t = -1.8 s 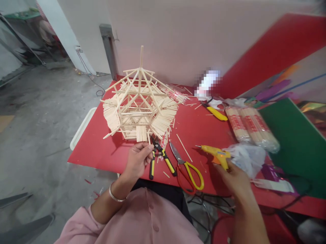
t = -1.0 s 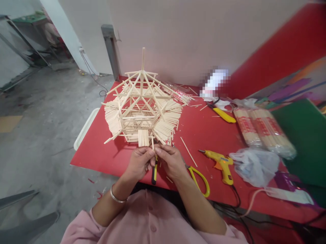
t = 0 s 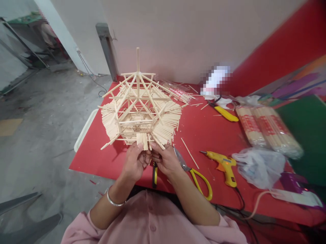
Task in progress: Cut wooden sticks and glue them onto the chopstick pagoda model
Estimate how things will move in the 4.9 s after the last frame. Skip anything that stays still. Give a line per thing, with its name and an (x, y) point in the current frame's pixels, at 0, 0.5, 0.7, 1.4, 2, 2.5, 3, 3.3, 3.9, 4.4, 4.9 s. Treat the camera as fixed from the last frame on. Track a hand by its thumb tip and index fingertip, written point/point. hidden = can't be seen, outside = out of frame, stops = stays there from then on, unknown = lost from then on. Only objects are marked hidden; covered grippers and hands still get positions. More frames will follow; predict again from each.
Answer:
left hand: (142, 143)/(146, 147) (154, 145)/(148, 149) (153, 145)/(147, 149) (142, 141)/(148, 147) stops
right hand: (150, 143)/(152, 148) (152, 146)/(154, 152) (151, 145)/(154, 151) (151, 145)/(152, 150) (150, 145)/(151, 152) (148, 145)/(151, 153) (148, 145)/(151, 154) (149, 145)/(152, 153) (156, 160)/(153, 145) (155, 156)/(148, 140) (154, 156)/(148, 139)

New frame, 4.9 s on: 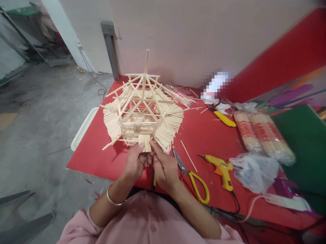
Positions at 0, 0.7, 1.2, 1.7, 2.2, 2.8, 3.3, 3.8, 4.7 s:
black and yellow pliers: (155, 174) (155, 174) (155, 174) (155, 174) (155, 174) (155, 174) (168, 165) (202, 171) (218, 195)
thin wooden stick: hidden hidden hidden hidden hidden (149, 159) (150, 159) (157, 160) (163, 170)
left hand: (144, 143)/(149, 148) (143, 147)/(148, 153) (151, 149)/(150, 154) (152, 149)/(149, 154) (150, 149)/(149, 155) (143, 161)/(143, 162) (152, 163)/(148, 162) (152, 164)/(151, 164) (159, 178)/(157, 182)
right hand: (155, 158)/(149, 141) (156, 157)/(150, 140) (157, 157)/(149, 141) (157, 157)/(149, 141) (156, 157)/(150, 141) (166, 173)/(162, 168) (170, 173)/(169, 160) (188, 174)/(180, 168) (217, 197)/(180, 175)

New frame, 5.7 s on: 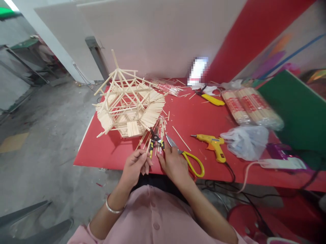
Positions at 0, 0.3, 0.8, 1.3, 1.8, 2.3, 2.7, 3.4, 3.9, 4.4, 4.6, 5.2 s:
thin wooden stick: (148, 149) (146, 154) (150, 149) (146, 147) (146, 150) (146, 143) (145, 141) (144, 141) (144, 142) (144, 142) (143, 142) (142, 149)
left hand: (146, 153)/(148, 156) (146, 152)/(148, 157) (149, 152)/(149, 154) (147, 153)/(146, 152) (147, 147)/(147, 151) (146, 140)/(146, 145) (145, 137)/(146, 142) (142, 135)/(145, 138) (142, 136)/(144, 139) (142, 136)/(144, 139) (142, 135)/(144, 140) (140, 142)/(143, 147)
right hand: (159, 153)/(166, 142) (164, 154)/(167, 147) (186, 165)/(186, 153) (174, 156)/(173, 147) (154, 164)/(152, 172) (149, 157)/(153, 171) (148, 154)/(152, 167) (146, 154)/(149, 168) (145, 154)/(149, 168) (144, 154)/(148, 167) (144, 154)/(148, 167) (151, 159)/(152, 175)

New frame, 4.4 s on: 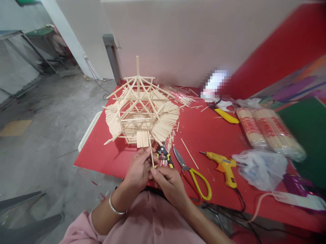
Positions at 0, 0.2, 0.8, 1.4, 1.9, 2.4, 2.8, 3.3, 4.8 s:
black and yellow pliers: (164, 153) (164, 153) (164, 153) (163, 153) (190, 173) (195, 180) (196, 192) (195, 185) (181, 188)
thin wooden stick: (152, 155) (152, 154) (150, 163) (154, 172) (172, 187) (172, 175) (187, 182) (179, 165) (180, 175)
left hand: (151, 148)/(152, 152) (151, 148)/(152, 152) (149, 155)/(151, 160) (157, 170)/(156, 174) (177, 184)/(174, 188) (179, 173)/(173, 175) (186, 184)/(178, 184) (181, 169)/(173, 171) (174, 178)/(169, 189)
right hand: (151, 169)/(154, 183) (151, 169)/(153, 183) (158, 176)/(157, 192) (170, 163)/(169, 155) (194, 180)/(185, 173) (217, 189)/(181, 187) (218, 201)/(174, 199) (189, 213)/(182, 181) (183, 211)/(181, 179)

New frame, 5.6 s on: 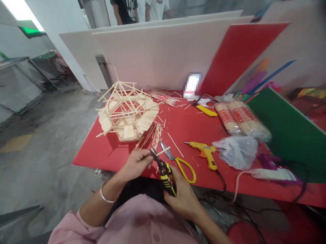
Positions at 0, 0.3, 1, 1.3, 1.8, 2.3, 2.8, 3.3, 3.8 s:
black and yellow pliers: (164, 171) (164, 173) (160, 168) (158, 155) (150, 145) stops
scissors with red and yellow handles: (175, 160) (175, 160) (175, 160) (175, 160) (175, 161) (182, 164) (163, 172) stops
thin wooden stick: (156, 155) (148, 154) (139, 152) (136, 151) (137, 152) (140, 154) (142, 157) stops
right hand: (168, 192)/(163, 168) (167, 197)/(160, 170) (180, 195)/(156, 180) (158, 168)/(166, 154) (176, 167)/(177, 158) (179, 173)/(182, 159) (157, 177)/(160, 161) stops

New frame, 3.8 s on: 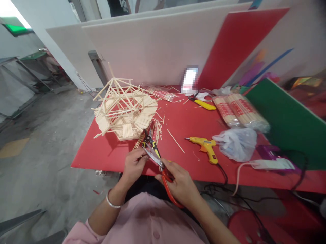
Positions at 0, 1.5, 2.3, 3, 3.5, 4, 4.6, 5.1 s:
yellow hot glue gun: (206, 144) (206, 144) (206, 144) (206, 144) (205, 143) (183, 131) (160, 115) (153, 116)
scissors with red and yellow handles: (164, 169) (168, 168) (174, 155) stops
thin wooden stick: (143, 155) (146, 154) (145, 151) (144, 156) (141, 143) (136, 139) (135, 134) (135, 133)
left hand: (147, 155)/(151, 159) (151, 153)/(154, 157) (147, 151)/(148, 154) (146, 154)/(149, 156) (144, 149)/(146, 148) (138, 143)/(140, 147) (136, 140)/(142, 143) (136, 137)/(141, 142)
right hand: (158, 173)/(159, 159) (161, 174)/(162, 159) (174, 162)/(176, 155) (151, 166)/(143, 165) (205, 152)/(208, 151) (164, 139)/(177, 128) (152, 125)/(164, 125) (153, 122)/(158, 116)

